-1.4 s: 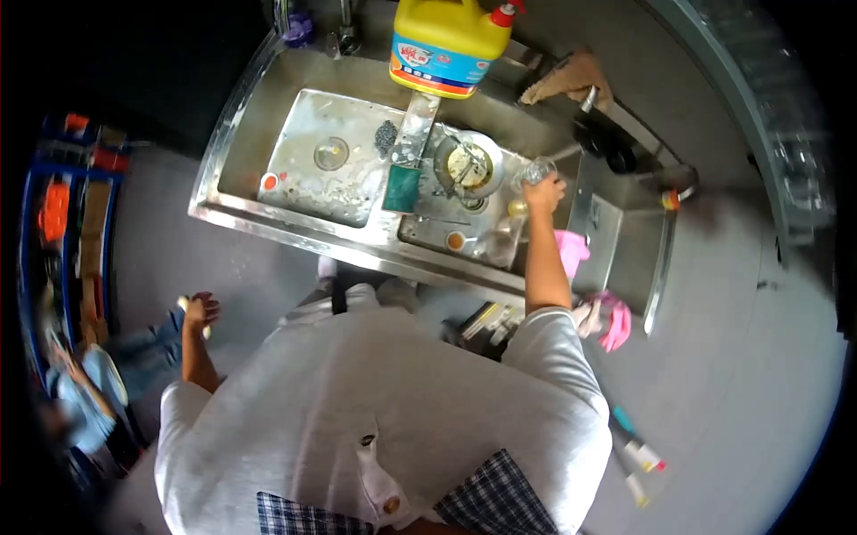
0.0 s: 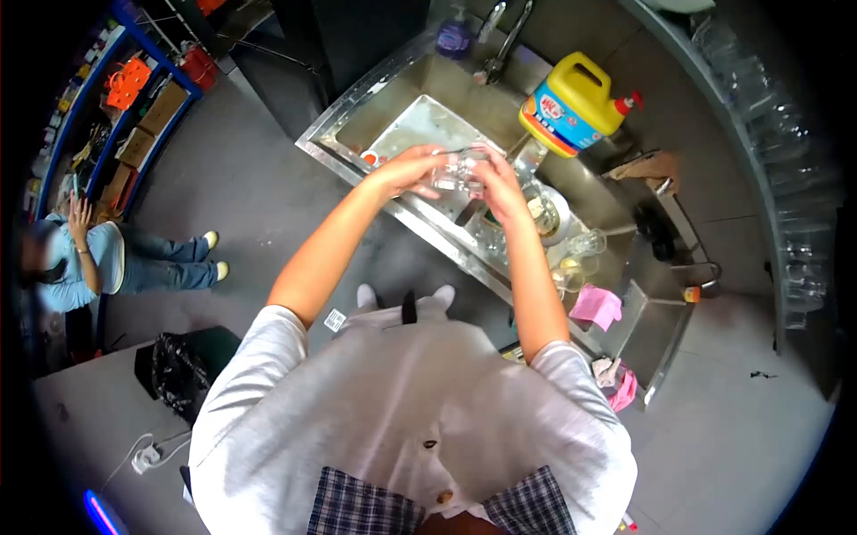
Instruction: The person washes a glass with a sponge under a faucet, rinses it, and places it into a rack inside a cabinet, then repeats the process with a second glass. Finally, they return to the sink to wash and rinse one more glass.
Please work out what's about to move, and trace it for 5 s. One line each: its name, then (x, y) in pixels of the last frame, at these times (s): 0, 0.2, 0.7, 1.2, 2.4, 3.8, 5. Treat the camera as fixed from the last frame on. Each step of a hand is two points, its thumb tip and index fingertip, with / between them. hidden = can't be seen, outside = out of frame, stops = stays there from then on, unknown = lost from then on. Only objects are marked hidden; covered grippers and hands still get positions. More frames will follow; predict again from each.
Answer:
clear drinking glass: (457, 170) (422, 155) (433, 93) (448, 71) (450, 76) (453, 111) (458, 101)
green and yellow sponge: (499, 205) (499, 205) (499, 205) (499, 205) (499, 205) (470, 116) (466, 125)
chrome faucet handle: (482, 76) (482, 76) (486, 73) (486, 71) (490, 61) (480, 59) (480, 59)
left hand: (451, 159)/(454, 159) (433, 189)/(449, 172) (431, 96)/(444, 104) (455, 75)/(462, 85) (442, 82)/(453, 85) (451, 120)/(460, 118) (449, 127)/(465, 102)
right hand: (473, 163)/(473, 148) (431, 155)/(439, 134) (484, 67)/(492, 62) (486, 77)/(489, 74) (493, 58)/(497, 63) (470, 116)/(475, 112) (477, 94)/(463, 104)

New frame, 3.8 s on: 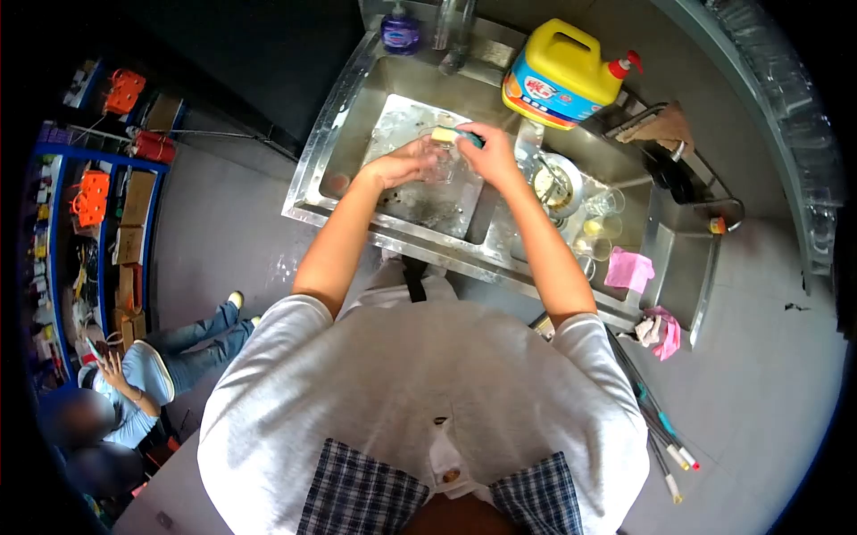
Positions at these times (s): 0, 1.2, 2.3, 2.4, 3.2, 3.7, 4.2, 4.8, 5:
clear drinking glass: (439, 160) (445, 139) (431, 148) (433, 145) (446, 122) (447, 119) (457, 112) (421, 117) (392, 129)
green and yellow sponge: (455, 136) (449, 142) (436, 151) (439, 144) (471, 98) (471, 114) (465, 133) (429, 139) (405, 153)
left hand: (437, 156)/(444, 144) (436, 156)/(444, 120) (444, 143)/(456, 139) (447, 140)/(458, 132) (436, 100)/(452, 102) (439, 92)/(457, 103) (455, 85)/(456, 93) (429, 107)/(397, 103) (401, 121)/(370, 117)
right hand: (457, 143)/(460, 134) (454, 108)/(442, 122) (445, 108)/(433, 122) (451, 109)/(439, 120) (464, 114)/(474, 95) (466, 106)/(477, 91) (485, 100)/(480, 89) (441, 107)/(434, 97) (411, 111)/(402, 100)

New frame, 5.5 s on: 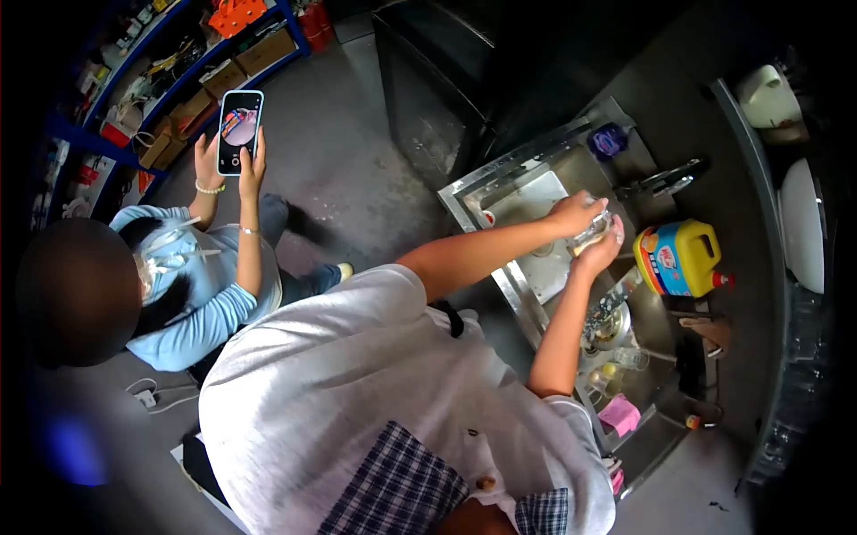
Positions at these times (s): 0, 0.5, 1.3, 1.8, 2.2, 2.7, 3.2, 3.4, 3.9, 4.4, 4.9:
clear drinking glass: (591, 223) (571, 218) (622, 246) (634, 257) (624, 267) (592, 254) (596, 224) (600, 224) (592, 215) (597, 228) (589, 220)
green and yellow sponge: (588, 243) hidden hidden (652, 267) (662, 284) (638, 297) (619, 307) (613, 310) stops
left hand: (605, 206)/(585, 202) (582, 184)/(588, 212) (635, 224)/(632, 238) (643, 237)/(644, 248) (633, 243)/(637, 267) (601, 243)/(602, 251) (600, 208)/(608, 217) (605, 213)/(609, 212) (592, 219)/(587, 220) (596, 219)/(599, 210) (588, 211)/(592, 189)
right hand: (616, 227)/(614, 215) (606, 211)/(609, 199) (653, 243)/(647, 227) (649, 263)/(663, 251) (660, 280)/(665, 272) (618, 280)/(639, 275) (631, 201)/(634, 198) (608, 224)/(601, 220) (607, 214)/(605, 211) (610, 222)/(599, 218) (603, 209)/(589, 208)

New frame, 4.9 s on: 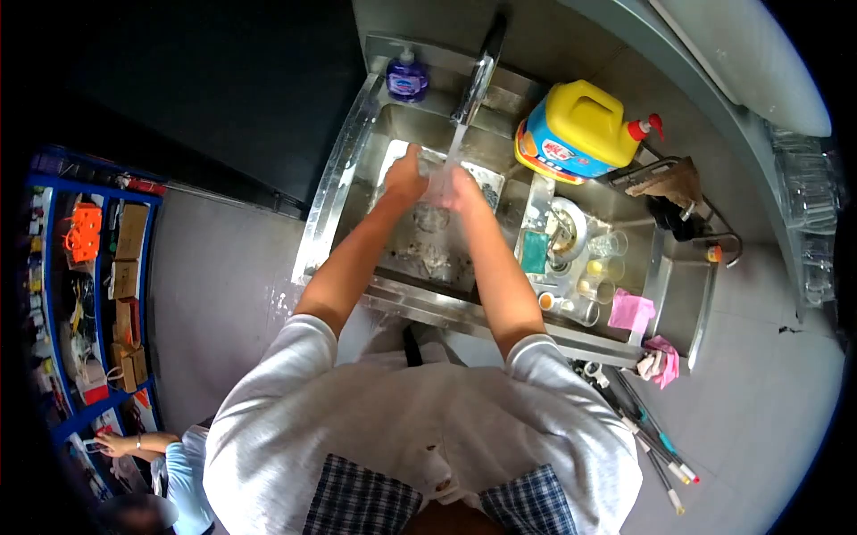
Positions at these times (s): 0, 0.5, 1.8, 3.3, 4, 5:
clear drinking glass: (438, 185) (441, 166) (447, 164) (439, 158) (445, 168) (442, 178)
left hand: (429, 177)/(416, 151) (427, 159)/(423, 147) (431, 147)/(456, 151) (426, 151)/(450, 148) (452, 194)/(431, 139) (456, 201)/(435, 161)
right hand: (445, 159)/(430, 170) (460, 147)/(447, 154) (475, 136)/(466, 141) (427, 146)/(430, 138) (459, 156)/(441, 152) (440, 181)/(427, 178)

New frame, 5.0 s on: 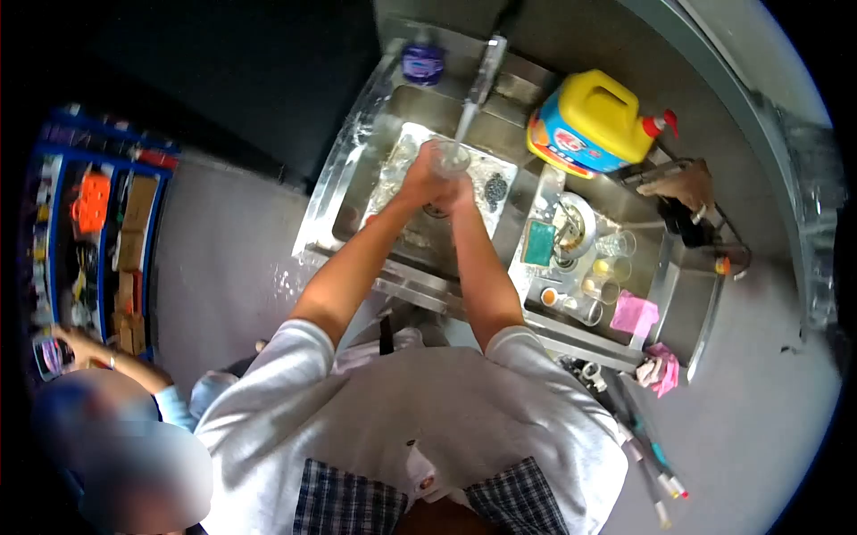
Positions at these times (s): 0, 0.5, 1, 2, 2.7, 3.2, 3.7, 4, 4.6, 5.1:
clear drinking glass: (450, 160) (462, 157) (467, 162) (475, 149) (460, 157) (456, 156) (447, 156) (458, 161) (450, 161) (434, 147)
left hand: (463, 184)/(444, 143) (472, 173)/(451, 138) (401, 209)/(385, 195) (464, 142)/(472, 140) (466, 174)/(455, 129) (406, 205)/(394, 179) (417, 190)/(410, 174) (447, 156)/(440, 154) (469, 174)/(473, 175) (432, 159)/(438, 140)
right hand: (448, 165)/(436, 161) (489, 151)/(467, 148) (488, 156)/(468, 154) (499, 151)/(473, 145) (467, 145)/(450, 142) (464, 155)/(455, 148) (456, 149)/(446, 147) (465, 160)/(464, 152) (450, 164)/(465, 137) (465, 101)/(480, 81)

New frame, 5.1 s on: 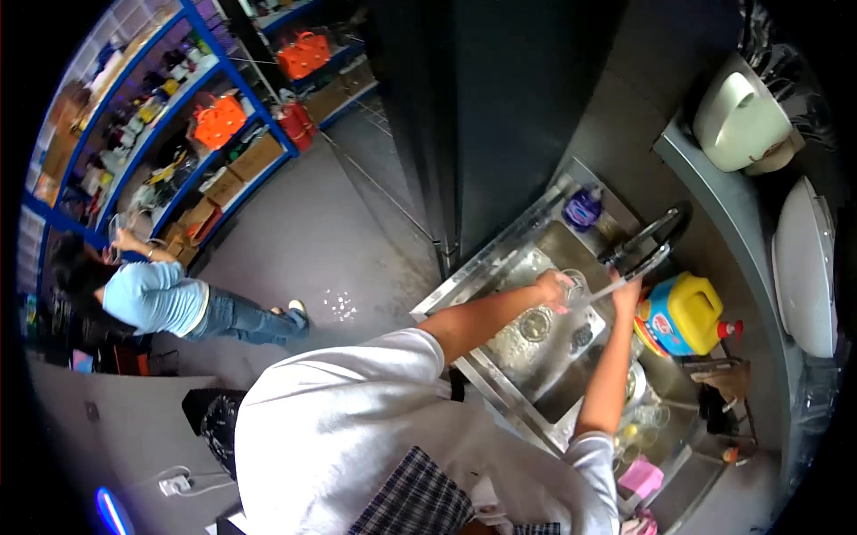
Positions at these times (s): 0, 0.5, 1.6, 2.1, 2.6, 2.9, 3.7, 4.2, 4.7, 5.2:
clear drinking glass: (569, 289) (547, 303) (547, 333) (561, 375) (551, 381) (463, 337) hidden hidden hidden hidden
black-framed glass cabinet door: (382, 194) (382, 194) (382, 194) (374, 209) (368, 226) (329, 238) (298, 225) (308, 219) (312, 224) (307, 226)
left hand: (565, 298)/(574, 285) (537, 307)/(553, 296) (544, 322)/(551, 317) (424, 278)/(428, 263) (391, 308)/(394, 283) (285, 328)/(282, 302) (250, 285)/(241, 282) (246, 287)/(238, 286) (241, 285)/(233, 280) (246, 284)/(241, 280)
right hand: (610, 266)/(625, 254) (614, 265)/(616, 259) (570, 334)/(590, 339) (574, 357)/(581, 372) (567, 363)/(572, 375) (470, 323)/(480, 332) (455, 214)/(467, 222) (482, 200)/(496, 209) (485, 201)/(502, 211) (480, 212)/(493, 213)

